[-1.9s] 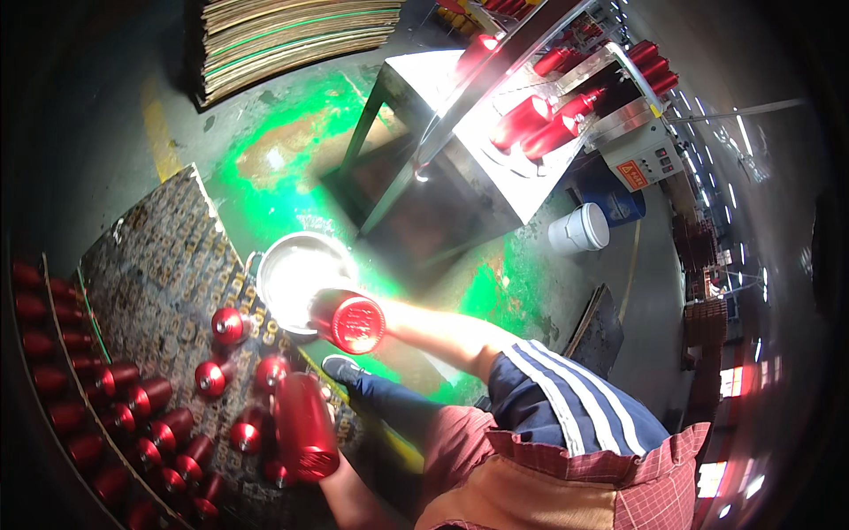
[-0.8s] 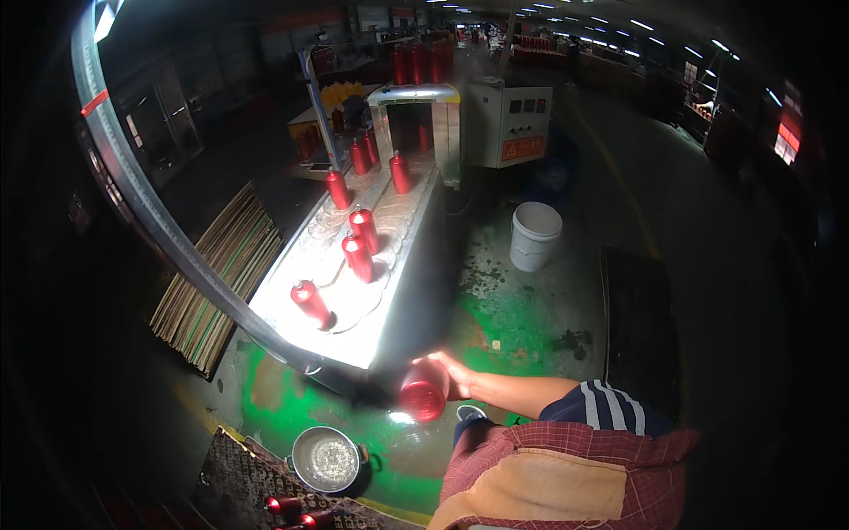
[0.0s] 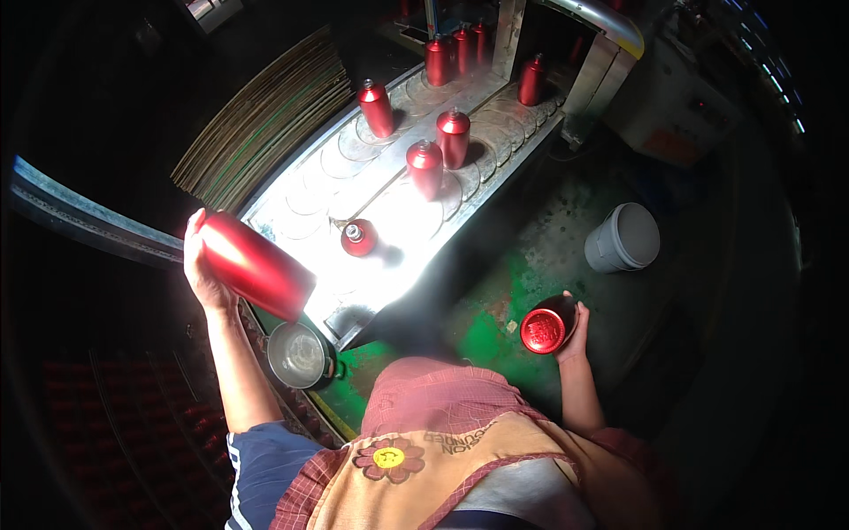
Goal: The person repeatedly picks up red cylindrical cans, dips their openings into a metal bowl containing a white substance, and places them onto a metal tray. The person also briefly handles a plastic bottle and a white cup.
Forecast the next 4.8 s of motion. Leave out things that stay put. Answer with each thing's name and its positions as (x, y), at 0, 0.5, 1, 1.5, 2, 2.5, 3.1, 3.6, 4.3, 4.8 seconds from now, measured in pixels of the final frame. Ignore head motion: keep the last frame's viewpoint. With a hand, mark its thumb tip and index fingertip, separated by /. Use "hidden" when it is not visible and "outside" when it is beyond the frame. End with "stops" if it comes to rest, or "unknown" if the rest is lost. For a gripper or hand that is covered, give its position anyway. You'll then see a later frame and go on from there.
red metal bottle: (255, 265) (333, 158) (319, 186) (319, 186) (319, 186) (319, 186) (319, 186) hidden hidden hidden
red metal bottle: (548, 326) (570, 156) (528, 79) (558, 51) (558, 51) hidden hidden hidden hidden hidden
red metal bottle: hidden hidden hidden hidden hidden hidden (265, 416) (265, 416) (272, 414) (284, 442)
red metal bottle: (274, 384) (274, 384) (274, 384) (274, 384) (274, 384) (274, 384) (274, 384) (274, 384) (296, 393) hidden
red metal bottle: hidden hidden hidden hidden hidden hidden (292, 417) (292, 417) (293, 414) (271, 393)
left hand: (199, 237)/(206, 211) (339, 142)/(332, 131) (439, 167)/(431, 152) (489, 126)/(487, 118) (460, 176)/(450, 169) (433, 358)/(431, 354) (326, 478)/(327, 476) (278, 434)/(275, 434) (278, 413)/(274, 413) (291, 441)/(288, 442)
right hand: (580, 301)/(564, 291) (602, 168)/(607, 158) (516, 87)/(519, 78) (577, 112)/(579, 100) (564, 194)/(562, 185) (454, 288)/(442, 286) (324, 415)/(318, 410) (279, 389)/(269, 386) (307, 423)/(301, 426) (290, 394)/(282, 394)

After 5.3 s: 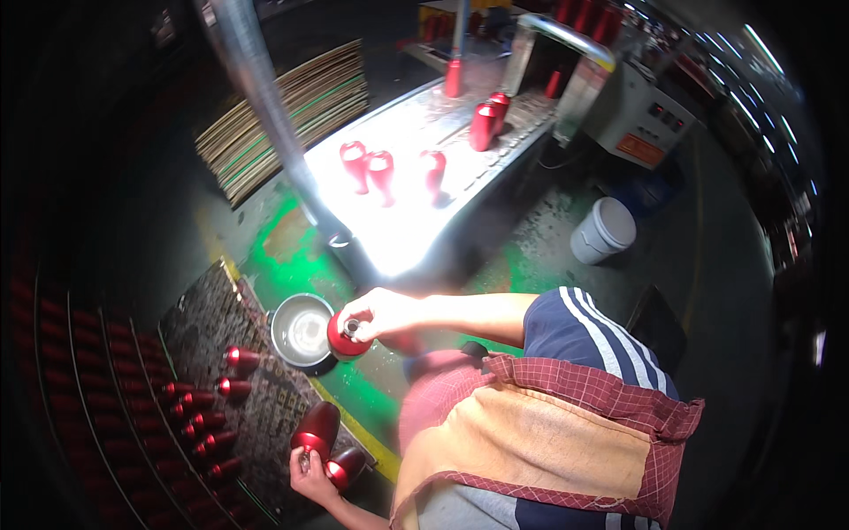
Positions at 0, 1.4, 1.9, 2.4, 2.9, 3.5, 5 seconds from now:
red metal bottle: (345, 468) (426, 141) (468, 73) (482, 71) (447, 81) (450, 71) hidden
red metal bottle: (316, 433) (398, 125) (442, 74) (478, 77) (447, 88) (447, 88) hidden
red metal bottle: hidden (543, 126) (558, 45) (497, 68) (471, 80) (471, 80) hidden
red metal bottle: (350, 334) (526, 97) (546, 56) hidden hidden hidden hidden
left hand: (313, 453)/(306, 449) (393, 105)/(385, 97) (456, 62)/(451, 55) (486, 66)/(483, 65) (442, 62)/(440, 60) (490, 149)/(489, 153) (311, 469)/(308, 467)
right hand: (360, 341)/(346, 333) (522, 101)/(517, 98) (544, 29)/(540, 27) (489, 54)/(486, 53) (516, 53)/(514, 46) (567, 128)/(562, 125) (288, 382)/(270, 385)

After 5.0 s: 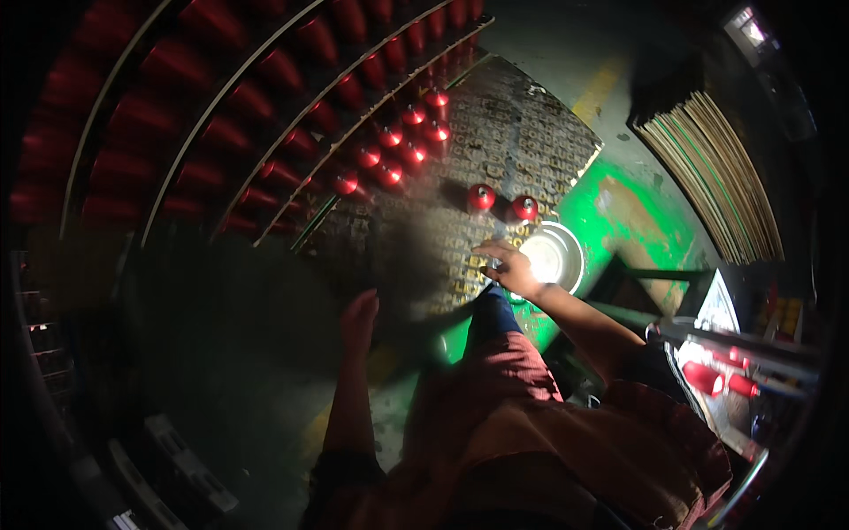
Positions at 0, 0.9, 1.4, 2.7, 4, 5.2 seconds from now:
red metal bottle: (391, 175) (396, 180) (498, 273) (469, 242) (444, 234) (444, 234)
red metal bottle: (417, 156) (421, 148) (555, 267) (563, 193) hidden (545, 181)
red metal bottle: (349, 184) (349, 184) (349, 184) (349, 184) (362, 201) (536, 276)
red metal bottle: (439, 134) (439, 134) (439, 134) (439, 134) (464, 130) (582, 302)
left hand: (375, 300)/(376, 291) (389, 205)/(383, 191) (471, 277)/(482, 273) (451, 249)/(449, 236) (348, 217)/(340, 203) (545, 280)/(549, 281)
right hand: (486, 275)/(476, 251) (421, 175)/(410, 159) (568, 276)/(555, 270) (571, 214)/(576, 198) (480, 134)/(474, 118) (581, 277)/(567, 282)

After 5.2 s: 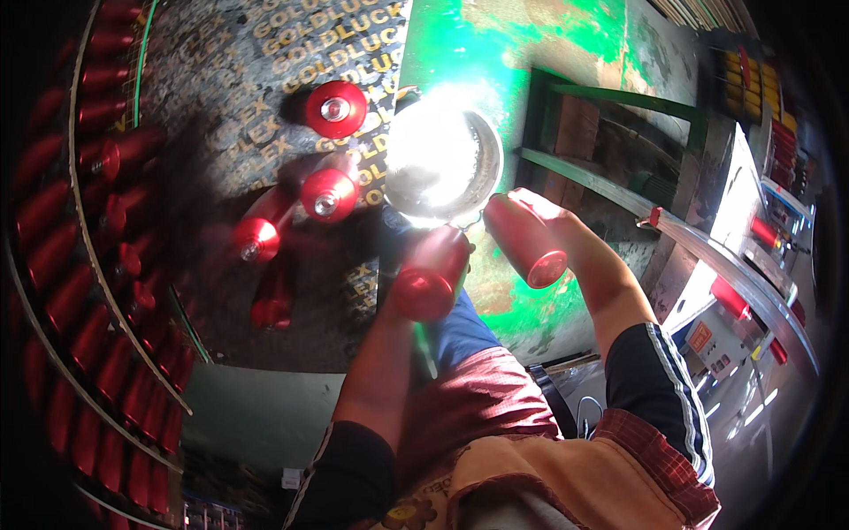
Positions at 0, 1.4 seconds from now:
red metal bottle: (431, 272) (259, 359)
red metal bottle: (525, 240) (300, 307)
left hand: (450, 246)/(458, 240) (168, 282)/(144, 284)
right hand: (505, 197)/(486, 204) (161, 265)/(135, 278)

